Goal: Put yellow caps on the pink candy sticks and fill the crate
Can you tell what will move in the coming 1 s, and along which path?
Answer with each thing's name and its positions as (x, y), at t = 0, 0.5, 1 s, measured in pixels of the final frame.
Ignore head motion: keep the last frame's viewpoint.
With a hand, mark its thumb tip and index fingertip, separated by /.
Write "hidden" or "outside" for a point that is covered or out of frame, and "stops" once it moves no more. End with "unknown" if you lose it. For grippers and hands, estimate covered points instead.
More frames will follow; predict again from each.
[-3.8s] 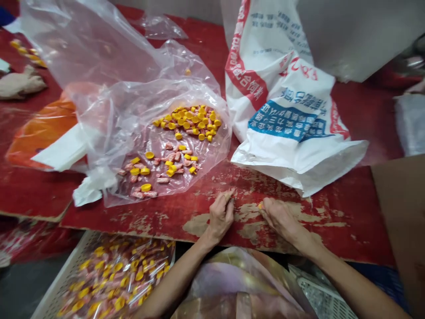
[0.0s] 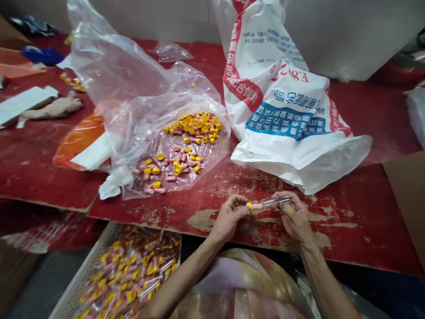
pink candy stick with yellow cap: (254, 206) (241, 202) (248, 212)
clear plastic tube: (276, 202) (263, 209) (255, 214)
left hand: (251, 207)/(245, 202) (238, 204)/(234, 202) (242, 210)/(246, 208)
right hand: (284, 204)/(283, 195) (275, 207)/(273, 196) (247, 214)/(248, 210)

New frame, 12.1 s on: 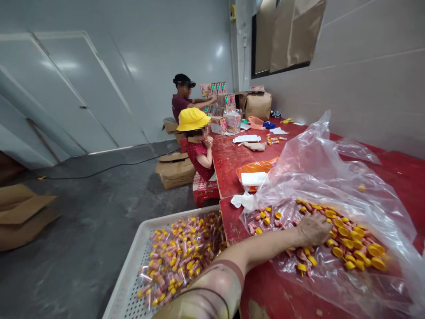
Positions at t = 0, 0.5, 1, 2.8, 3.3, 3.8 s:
left hand: (332, 235)/(325, 229) (328, 235)/(329, 231) (319, 225)/(319, 231) unknown

